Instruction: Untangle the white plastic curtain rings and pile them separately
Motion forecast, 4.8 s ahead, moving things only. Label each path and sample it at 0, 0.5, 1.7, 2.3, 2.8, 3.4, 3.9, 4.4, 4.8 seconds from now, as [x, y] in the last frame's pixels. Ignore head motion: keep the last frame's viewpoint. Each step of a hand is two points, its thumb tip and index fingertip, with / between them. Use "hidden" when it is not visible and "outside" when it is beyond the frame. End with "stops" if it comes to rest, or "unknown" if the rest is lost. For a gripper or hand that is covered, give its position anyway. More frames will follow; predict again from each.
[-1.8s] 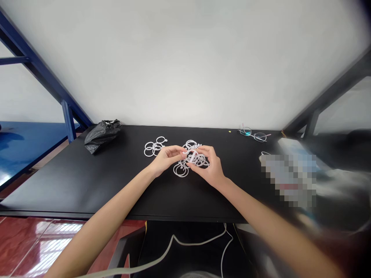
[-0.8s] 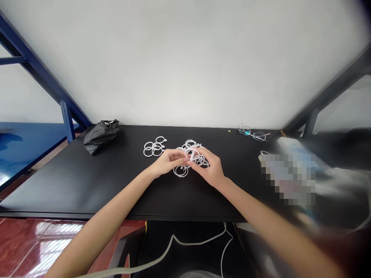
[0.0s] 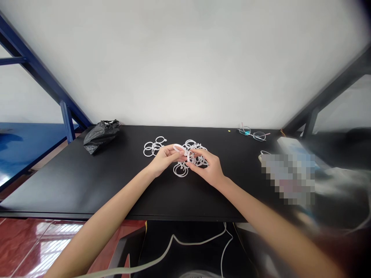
white plastic curtain ring: [180, 149] [175, 149] [180, 159] [179, 159] [179, 158] [158, 145] [159, 144] [155, 145] [155, 145]
left hand: [184, 152]/[185, 153] [181, 149]/[181, 148] [192, 166]/[193, 154] [191, 161]/[188, 158] [191, 162]/[187, 160] [167, 147]/[162, 145] [165, 147]/[163, 145] [183, 157]/[185, 154] [186, 162]/[183, 162]
right hand: [189, 162]/[190, 152] [190, 160]/[190, 151] [193, 159]/[189, 159] [192, 161]/[188, 160] [192, 162]/[187, 162] [191, 161]/[189, 160] [189, 163]/[187, 160] [190, 160]/[188, 162] [191, 160]/[188, 164]

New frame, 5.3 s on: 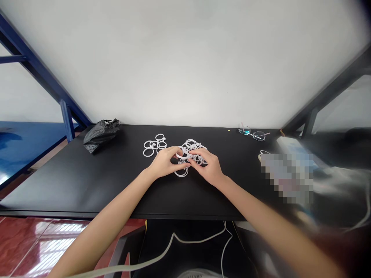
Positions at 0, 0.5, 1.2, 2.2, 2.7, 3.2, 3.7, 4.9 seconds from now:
white plastic curtain ring: [182, 156] [180, 156] [179, 158] [175, 154] [168, 148] [159, 143] [159, 143] hidden
white plastic curtain ring: hidden hidden hidden [181, 169] [179, 168] [177, 167] [181, 163] [183, 157]
left hand: [188, 164]/[181, 158] [189, 164]/[184, 151] [187, 160]/[182, 158] [181, 151]/[179, 153] [178, 147]/[172, 148] [164, 146]/[159, 145] [163, 148]/[159, 146] [185, 157]/[179, 161]
right hand: [192, 159]/[189, 155] [191, 159]/[188, 158] [190, 160]/[188, 161] [184, 167]/[186, 164] [183, 174]/[185, 170] [182, 179]/[179, 173] [184, 174]/[184, 177] [190, 158]/[188, 159]

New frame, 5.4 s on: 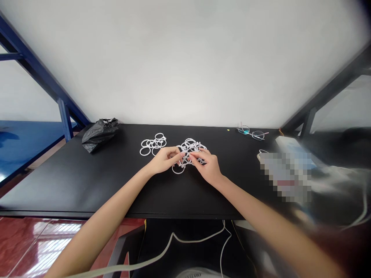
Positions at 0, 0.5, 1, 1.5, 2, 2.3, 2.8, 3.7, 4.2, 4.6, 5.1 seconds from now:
white plastic curtain ring: [184, 157] [187, 153] [183, 151] [182, 153] [181, 152] [179, 157] [178, 157] [159, 145] [158, 144] [157, 143] hidden
white plastic curtain ring: [178, 168] [178, 168] [178, 168] [178, 168] [178, 168] [178, 168] [178, 168] [178, 168] [179, 167] [182, 160] [183, 158]
left hand: [185, 154]/[181, 161] [184, 153]/[182, 159] [185, 155]/[182, 159] [186, 160]/[188, 149] [187, 157]/[188, 151] [190, 161]/[188, 157] [189, 159]/[183, 160] [167, 149]/[162, 147] [164, 150]/[158, 144] [164, 149]/[160, 141] [187, 155]/[185, 156]
right hand: [191, 156]/[188, 156] [190, 158]/[189, 148] [191, 157]/[191, 150] [190, 158]/[186, 159] [190, 159]/[187, 156] [189, 161]/[185, 160] [188, 162]/[187, 164] [182, 171]/[181, 167] [182, 172]/[182, 176] [185, 165]/[185, 167] [185, 164]/[185, 167]

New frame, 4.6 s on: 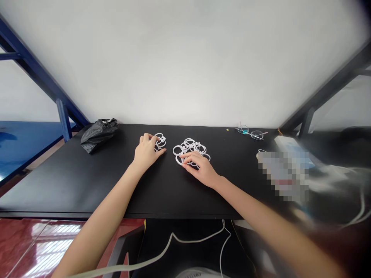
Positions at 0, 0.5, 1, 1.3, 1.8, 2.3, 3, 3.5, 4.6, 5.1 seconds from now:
white plastic curtain ring: [181, 160] [182, 158] [179, 157] [177, 157] [178, 160] [178, 158] [168, 155] [161, 153] hidden hidden
left hand: [163, 149]/[159, 141] [186, 155]/[185, 155] [181, 154]/[185, 155] [179, 151]/[184, 153] [182, 152]/[182, 154] [186, 159]/[182, 163] [181, 160]/[169, 157] [169, 154]/[163, 153] [182, 154]/[182, 154] [182, 152]/[183, 154]
right hand: [185, 165]/[184, 167] [185, 164]/[184, 167] [186, 161]/[184, 162] [187, 160]/[185, 162] [186, 162]/[182, 159] [187, 161]/[186, 164] [189, 158]/[187, 157] [185, 163]/[183, 163] [187, 158]/[186, 151] [186, 162]/[187, 150]

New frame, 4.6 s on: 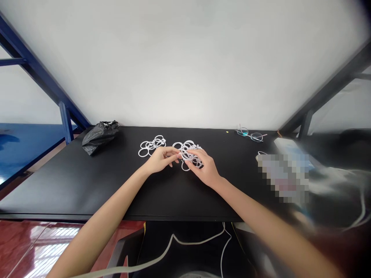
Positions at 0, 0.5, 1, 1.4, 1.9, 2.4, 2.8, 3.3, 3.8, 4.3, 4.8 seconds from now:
white plastic curtain ring: [186, 155] [187, 157] [181, 160] [173, 153] [169, 152] [179, 162] [179, 160] [177, 158] [165, 150] [160, 148] hidden
left hand: [182, 156]/[183, 156] [182, 154]/[184, 156] [181, 152]/[185, 154] [180, 153]/[177, 155] [170, 143]/[171, 141] [184, 157]/[184, 158] [183, 154]/[185, 159] [185, 155]/[185, 159] [163, 147]/[165, 147] [165, 148]/[167, 149] [182, 165]/[182, 160]
right hand: [188, 160]/[186, 153] [186, 164]/[187, 152] [182, 172]/[182, 159] [183, 169]/[183, 158] [185, 165]/[185, 155] [188, 164]/[189, 157] [188, 165]/[189, 159] [185, 167]/[186, 158] [184, 166]/[185, 156] [188, 160]/[187, 158] [192, 158]/[189, 157]

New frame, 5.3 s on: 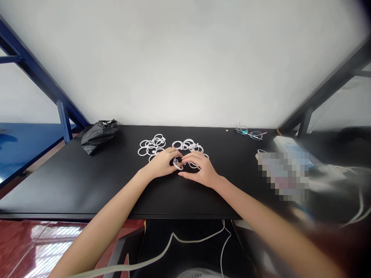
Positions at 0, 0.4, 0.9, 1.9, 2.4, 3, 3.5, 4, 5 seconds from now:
white plastic curtain ring: [177, 163] [178, 163] [180, 161] [189, 157] [189, 156] [189, 158] [189, 158] [149, 148] [147, 146]
left hand: [182, 163]/[182, 160] [180, 164]/[182, 160] [184, 163]/[183, 160] [184, 160]/[183, 161] [184, 160]/[183, 161] [184, 161]/[182, 163] [184, 161]/[183, 162] [158, 149]/[156, 150] [181, 171]/[181, 161]
right hand: [180, 173]/[181, 165] [180, 172]/[181, 168] [185, 164]/[181, 163] [193, 154]/[191, 155] [186, 163]/[185, 150] [185, 163]/[186, 153] [185, 164]/[186, 151] [184, 165]/[185, 154] [184, 164]/[185, 156]

